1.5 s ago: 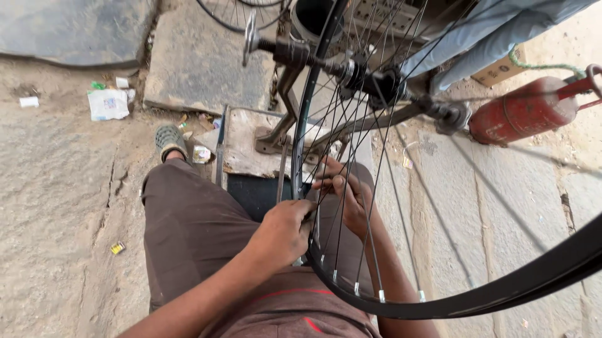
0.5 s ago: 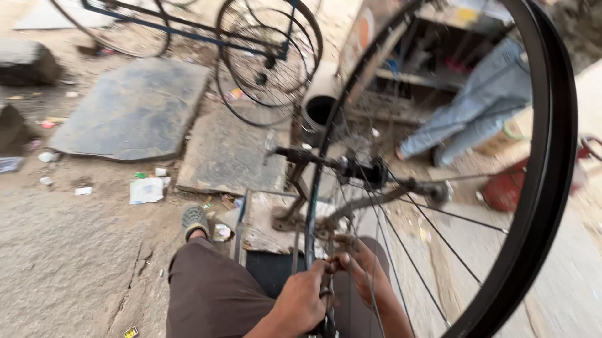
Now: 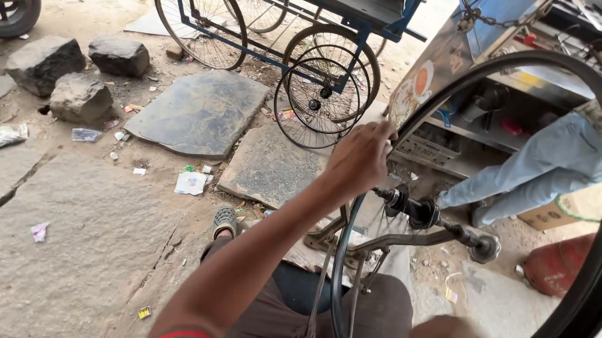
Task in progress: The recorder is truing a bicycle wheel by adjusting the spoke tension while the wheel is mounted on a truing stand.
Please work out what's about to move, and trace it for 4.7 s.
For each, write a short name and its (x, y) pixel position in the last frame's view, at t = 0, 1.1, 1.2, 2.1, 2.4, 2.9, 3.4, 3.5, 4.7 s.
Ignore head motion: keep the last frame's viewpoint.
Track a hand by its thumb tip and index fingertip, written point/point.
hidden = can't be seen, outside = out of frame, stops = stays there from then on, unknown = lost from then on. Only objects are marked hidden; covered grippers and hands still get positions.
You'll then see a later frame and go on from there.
black spoked bicycle wheel: (412, 207) (386, 204) (388, 201) (418, 210) (418, 209) (416, 209) (412, 209) stops
left hand: (385, 152)/(388, 141) (356, 155)/(356, 149) (354, 158)/(356, 155) (322, 302)/(319, 287) stops

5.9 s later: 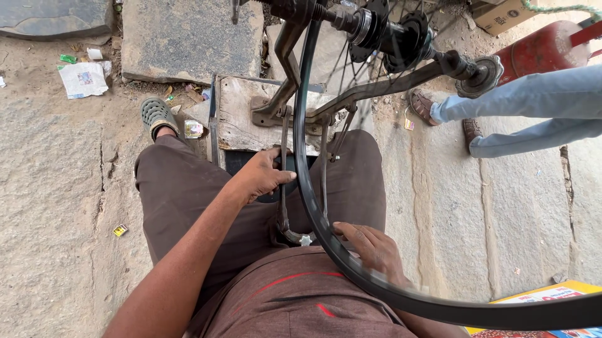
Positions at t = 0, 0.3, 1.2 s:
right hand: (336, 249)/(340, 223) (332, 241)/(335, 218) (335, 156)/(335, 117)

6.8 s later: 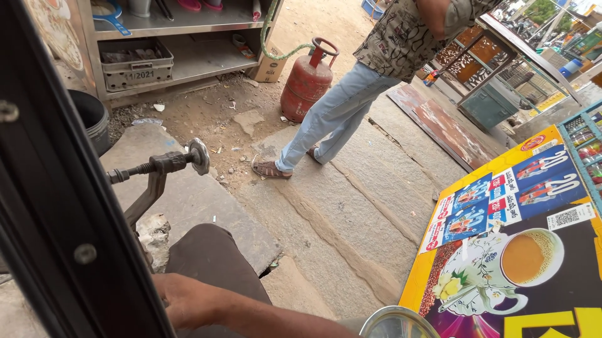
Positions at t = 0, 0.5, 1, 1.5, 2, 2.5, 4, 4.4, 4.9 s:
black spoked bicycle wheel: (56, 192) (67, 196) (84, 173) (61, 184) (71, 163) (46, 183) (114, 147) (92, 157) (95, 157)
right hand: (133, 331)/(127, 300) (142, 327)/(138, 313) (145, 294)/(133, 291) (186, 258)/(167, 299) (10, 23)/(17, 33) (178, 226)/(167, 238) (157, 320)/(164, 304) outside outside

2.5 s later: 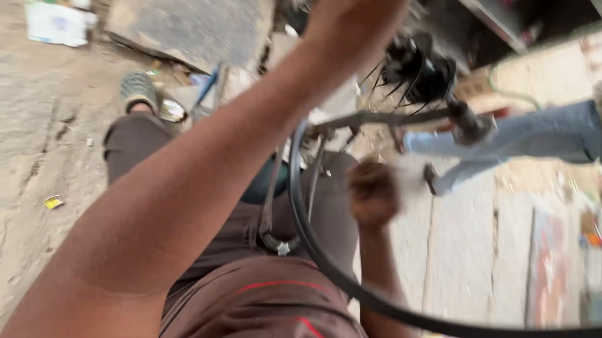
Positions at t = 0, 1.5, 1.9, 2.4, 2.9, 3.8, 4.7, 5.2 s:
left hand: outside (287, 174)/(282, 164) (288, 173)/(284, 164) (288, 172)/(283, 163) (287, 173)/(284, 164) (285, 172)/(280, 159) (292, 171)/(281, 151) (309, 192)/(328, 178)
right hand: (395, 164)/(384, 164) (307, 197)/(311, 190) (312, 249)/(316, 230) (312, 257)/(318, 237) (304, 256)/(323, 233) (307, 252)/(322, 230) (332, 169)/(343, 140) (331, 167)/(324, 150)

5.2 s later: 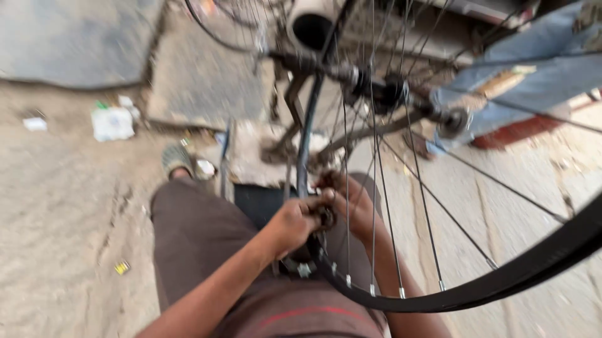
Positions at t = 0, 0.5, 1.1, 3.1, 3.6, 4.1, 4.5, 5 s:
black spoked bicycle wheel: (376, 89) (364, 89) (361, 96) (347, 88) (399, 85) (373, 90) (370, 85) (375, 84)
left hand: (317, 216)/(332, 199) (317, 226)/(322, 219) (313, 231)/(312, 214) unknown
right hand: (328, 189)/(321, 176) (324, 188)/(319, 171) (324, 193)/(319, 177) (331, 193)/(323, 211) outside (450, 6)/(428, 16) (318, 212)/(319, 221) (306, 213)/(311, 221)

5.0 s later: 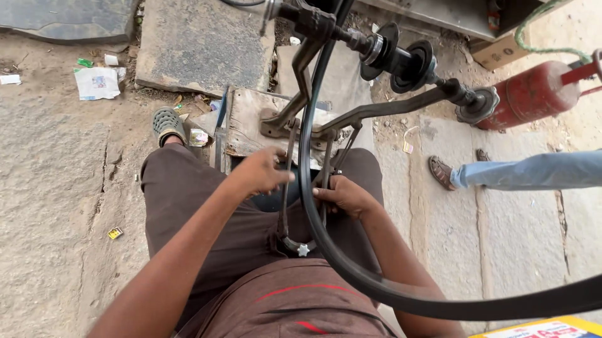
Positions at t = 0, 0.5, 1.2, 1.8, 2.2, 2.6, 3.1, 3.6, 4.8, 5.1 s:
left hand: (292, 172)/(285, 156) (297, 185)/(288, 171) (298, 184)/(287, 165) (298, 184)/(285, 162) (297, 183)/(287, 165) (297, 183)/(284, 163) (295, 183)/(285, 165) (295, 183)/(282, 159) (296, 180)/(289, 168) (296, 182)/(288, 169)
right hand: (313, 191)/(317, 199) (313, 191)/(316, 200) (313, 191)/(315, 196) (325, 224)/(328, 202) (331, 257)/(331, 231) (331, 258)/(331, 232) (326, 252)/(332, 225) (328, 254)/(332, 224) (359, 305)/(372, 265) (361, 282)/(370, 270)

